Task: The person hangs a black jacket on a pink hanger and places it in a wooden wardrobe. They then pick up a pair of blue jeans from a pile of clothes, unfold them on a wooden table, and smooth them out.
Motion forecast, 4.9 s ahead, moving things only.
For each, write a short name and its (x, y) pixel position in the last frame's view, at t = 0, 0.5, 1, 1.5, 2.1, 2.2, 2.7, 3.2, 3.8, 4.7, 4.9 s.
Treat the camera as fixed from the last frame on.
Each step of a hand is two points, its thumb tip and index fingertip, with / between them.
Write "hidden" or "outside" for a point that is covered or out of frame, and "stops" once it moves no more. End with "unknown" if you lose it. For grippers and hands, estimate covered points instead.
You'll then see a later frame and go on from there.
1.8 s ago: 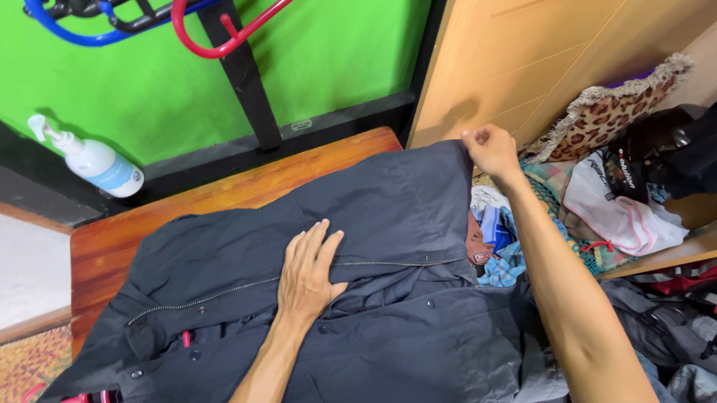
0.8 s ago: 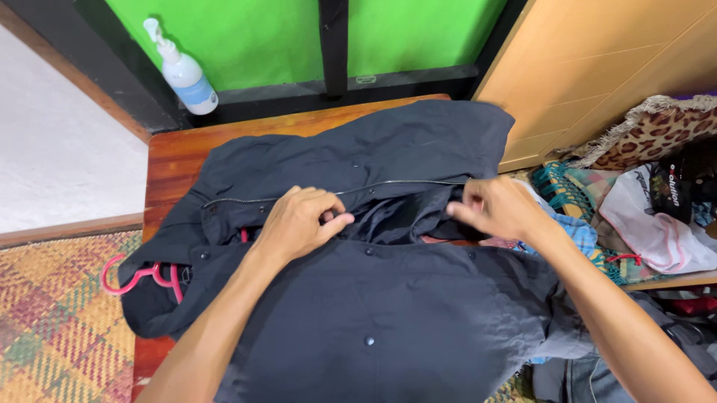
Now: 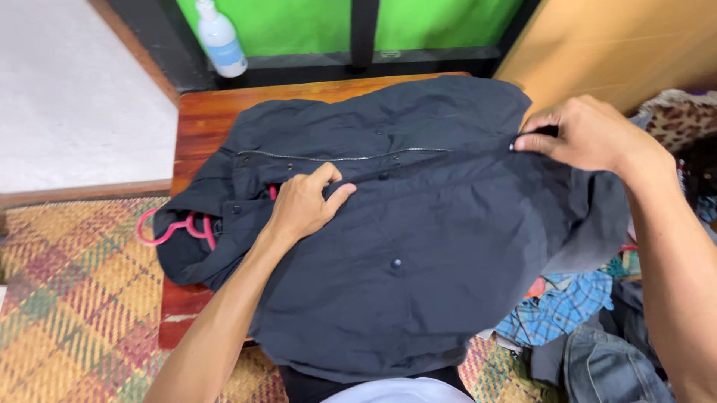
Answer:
black jacket with pink hanger: (381, 218) (381, 218) (378, 220) (379, 222) (377, 230) (373, 226) (359, 215) (363, 218) (357, 215) (371, 215) (363, 216)
left hand: (352, 188)/(334, 183) (290, 228)/(280, 204) (261, 234)/(254, 232) (286, 256)/(270, 244) (432, 207)/(426, 185) (455, 203)/(451, 176) (468, 217)/(468, 216) (490, 225)/(474, 214) (491, 205)/(488, 194) (496, 238)/(492, 228) (464, 237)/(470, 236)
right hand: (522, 148)/(522, 137) (481, 181)/(493, 160) (387, 204)/(381, 193) (389, 227)/(383, 214) (485, 196)/(484, 169) (501, 195)/(499, 169) (547, 227)/(550, 217) (561, 257)/(570, 248) (538, 246)/(534, 240) (570, 264)/(567, 259) (581, 272)/(581, 266)

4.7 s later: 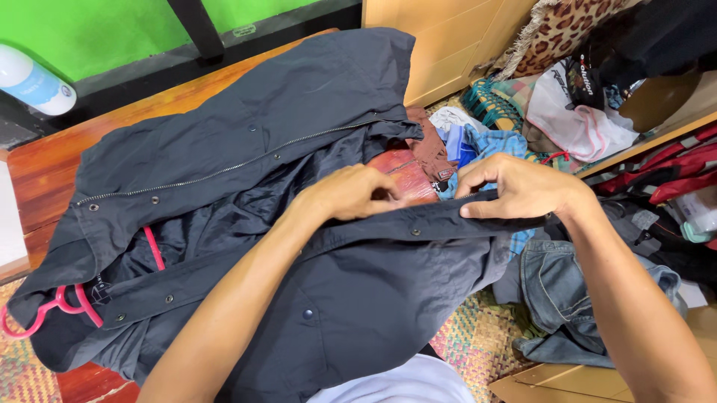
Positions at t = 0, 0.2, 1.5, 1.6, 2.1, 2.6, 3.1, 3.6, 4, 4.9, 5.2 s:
black jacket with pink hanger: (263, 229) (257, 232) (265, 218) (268, 218) (270, 205) (269, 199) (274, 200) (278, 193) (282, 191) (284, 195) (283, 201)
left hand: (398, 209)/(394, 199) (374, 214)/(380, 211) (401, 171)/(391, 163) (401, 144)/(388, 142) (410, 136)/(402, 117) (403, 119)/(400, 118) (400, 125)/(398, 123) (397, 97)/(403, 88) (393, 110)/(405, 100) (403, 107)/(413, 90) (460, 137)/(450, 131)
right hand: (464, 216)/(462, 210) (473, 221)/(473, 214) (481, 122)/(472, 131) (478, 123)/(467, 135) (454, 145)/(453, 151) (473, 141)/(468, 147) (485, 144)/(477, 147) (495, 125)/(475, 140) (466, 125)/(438, 138) (459, 135)/(450, 139) (475, 125)/(464, 130)

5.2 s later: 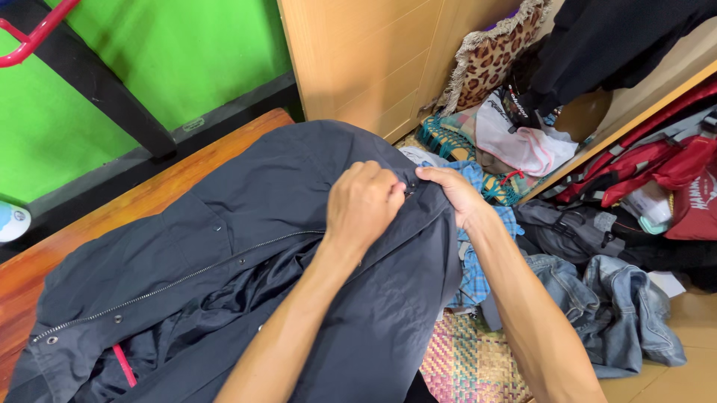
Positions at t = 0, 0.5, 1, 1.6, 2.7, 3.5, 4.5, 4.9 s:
left hand: (402, 189)/(391, 186) (399, 178)/(391, 179) (404, 204)/(398, 205) (405, 202)/(405, 182) (407, 203)/(402, 201) (405, 204)/(406, 194) (404, 207)/(410, 197) (404, 208)/(412, 197)
right hand: (419, 169)/(411, 175) (440, 176)/(435, 177) (409, 202)/(411, 203) (412, 202)/(417, 196) (440, 198)/(436, 195) (421, 198)/(418, 192) stops

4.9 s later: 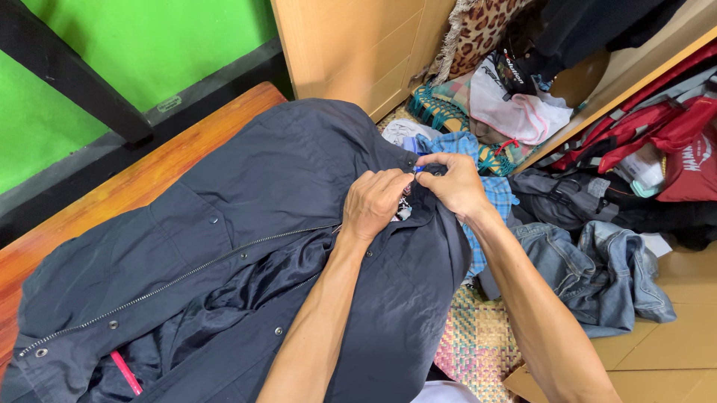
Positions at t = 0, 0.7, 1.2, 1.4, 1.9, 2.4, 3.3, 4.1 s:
black jacket with pink hanger: (252, 269) (255, 268) (248, 269) (248, 274) (245, 281) (243, 297) (248, 311) (226, 338)
left hand: (401, 185)/(409, 174) (407, 187)/(409, 185) (410, 195)/(403, 186) (405, 196)/(401, 185) (358, 222)/(347, 220) (366, 203)/(355, 196) (235, 296)/(228, 290) (208, 328)/(195, 321)
right hand: (419, 176)/(417, 165) (423, 168)/(427, 179) (424, 165)/(423, 168) (434, 157)/(431, 160) (421, 161)/(433, 144) (379, 204)/(372, 194) (380, 187)/(378, 182) (218, 317)/(207, 301)

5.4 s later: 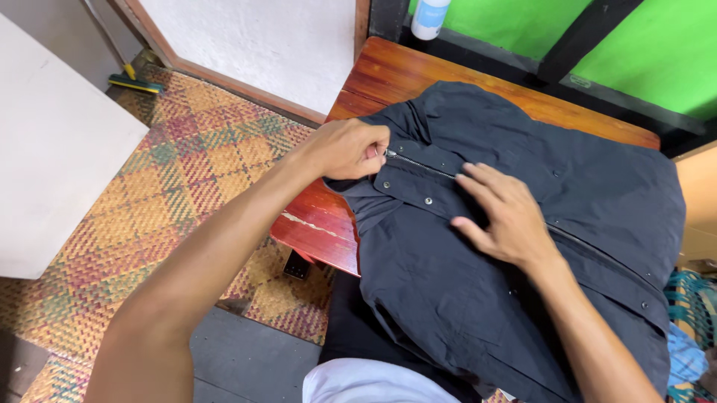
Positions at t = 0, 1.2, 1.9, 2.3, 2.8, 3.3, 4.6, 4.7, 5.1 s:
black jacket with pink hanger: (504, 235) (516, 237) (518, 238) (513, 239) (509, 233) (503, 244) (507, 248) (509, 250) (501, 249)
left hand: (381, 163)/(375, 150) (398, 166)/(386, 164) (406, 169)/(405, 146) (406, 168)/(400, 154) (405, 168)/(412, 148) (435, 191)/(432, 182) (436, 190)/(434, 164) (438, 189)/(435, 165) (463, 185)/(464, 183)
right hand: (455, 222)/(463, 178) (423, 187)/(425, 184) (429, 178)/(430, 175) (428, 179)/(429, 175) (436, 206)/(443, 185) (444, 207)/(452, 189) (455, 208)/(456, 192) (469, 214)/(470, 198) (523, 257)/(533, 230)

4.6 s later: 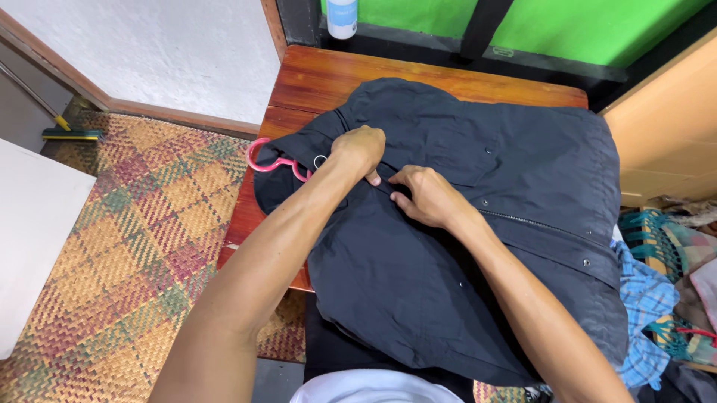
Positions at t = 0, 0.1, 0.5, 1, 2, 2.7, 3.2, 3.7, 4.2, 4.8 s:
black jacket with pink hanger: (454, 224) (455, 226) (447, 227) (447, 233) (441, 236) (444, 235) (442, 227) (439, 226) stops
left hand: (375, 183)/(368, 157) (376, 182)/(369, 157) (400, 172)/(400, 169) (475, 224)/(471, 213) (481, 222)/(474, 216) (476, 208)/(475, 206) (573, 267)/(570, 238) (571, 243)/(564, 231) stops
right hand: (394, 197)/(392, 181) (408, 201)/(405, 184) (467, 231)/(470, 202) (491, 227)/(488, 215) (494, 221)/(487, 220) (539, 253)/(549, 242) (598, 275)/(600, 262) (585, 246)/(589, 240) (572, 246)/(583, 242) (573, 245)/(600, 239)

